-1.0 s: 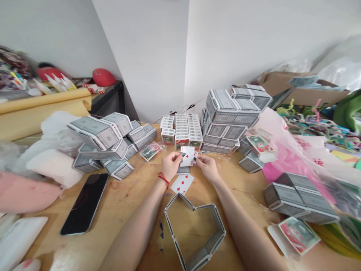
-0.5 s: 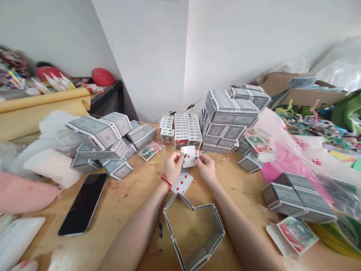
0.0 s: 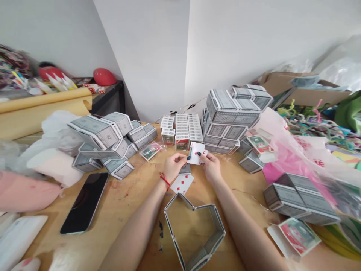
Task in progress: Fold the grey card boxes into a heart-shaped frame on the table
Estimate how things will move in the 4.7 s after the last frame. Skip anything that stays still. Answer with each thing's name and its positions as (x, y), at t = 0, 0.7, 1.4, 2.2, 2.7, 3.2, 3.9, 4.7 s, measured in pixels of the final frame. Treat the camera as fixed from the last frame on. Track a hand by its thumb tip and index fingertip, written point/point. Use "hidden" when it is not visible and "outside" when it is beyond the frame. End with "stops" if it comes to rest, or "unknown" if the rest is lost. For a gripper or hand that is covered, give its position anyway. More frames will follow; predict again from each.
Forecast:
left hand: (189, 158)/(188, 161) (187, 160)/(188, 163) (188, 158)/(185, 152) (185, 158)/(185, 156) (184, 158)/(184, 158) (189, 163)/(193, 161) (189, 163)/(193, 163) (188, 163)/(191, 163)
right hand: (200, 154)/(198, 153) (198, 156)/(197, 154) (193, 159)/(194, 157) (194, 157)/(194, 157) (196, 156)/(193, 153) (200, 157)/(196, 155) stops

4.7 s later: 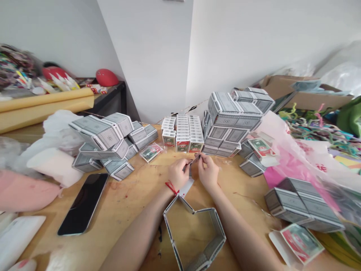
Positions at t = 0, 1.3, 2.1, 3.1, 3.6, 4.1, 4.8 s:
left hand: (189, 165)/(191, 166) (186, 163)/(189, 163) (189, 167)/(197, 165) (182, 160)/(184, 160) (191, 166)/(192, 166) (189, 165)/(190, 164) (189, 164)/(189, 164)
right hand: (201, 160)/(199, 154) (201, 160)/(198, 156) (202, 160)/(200, 163) (195, 162)/(194, 163) (200, 161)/(198, 161) (199, 161)/(196, 162) (199, 161)/(196, 156)

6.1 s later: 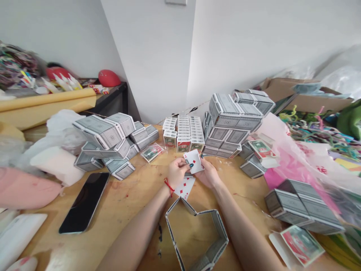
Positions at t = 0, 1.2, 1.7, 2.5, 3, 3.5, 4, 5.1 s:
folded diamond playing cards: (193, 161) (190, 160) (183, 160) (179, 158) (187, 162) (190, 161) stops
left hand: (194, 165)/(188, 166) (186, 161)/(186, 162) (194, 164)/(194, 161) (188, 158)/(189, 159) (190, 161)/(189, 160) (187, 162)/(190, 159) (184, 160)/(187, 157) (186, 158)/(184, 150)
right hand: (200, 157)/(193, 158) (195, 160)/(190, 164) (189, 165)/(187, 172) (186, 165)/(185, 171) (198, 162)/(193, 160) (198, 161)/(194, 159) (198, 163)/(193, 159) (199, 159)/(197, 160)

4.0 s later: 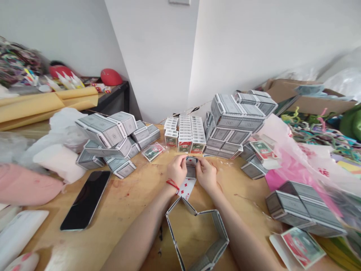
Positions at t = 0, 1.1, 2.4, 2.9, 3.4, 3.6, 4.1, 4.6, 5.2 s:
left hand: (185, 160)/(188, 157) (187, 158)/(185, 150) (185, 159)/(189, 153) (185, 160)/(190, 154) (185, 160)/(190, 154) (185, 160)/(190, 155) (185, 160)/(191, 155) (187, 160)/(190, 157) (187, 161)/(189, 160)

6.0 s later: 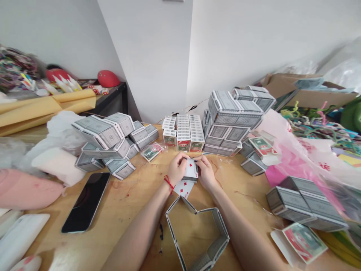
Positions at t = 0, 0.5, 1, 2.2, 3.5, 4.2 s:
folded diamond playing cards: (191, 168) (188, 167) (186, 167) (187, 164) (193, 159) (190, 164)

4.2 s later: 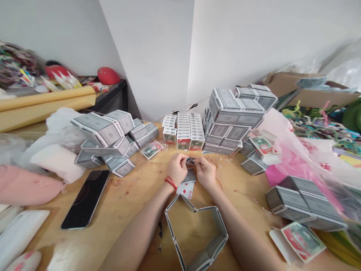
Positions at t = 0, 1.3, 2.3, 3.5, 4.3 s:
folded diamond playing cards: (190, 163) (189, 158) (187, 162) (192, 156) (191, 163)
right hand: (196, 163)/(193, 165) (194, 160)/(194, 161) (189, 164)/(188, 165) (196, 158)/(198, 152) (194, 159)/(196, 163)

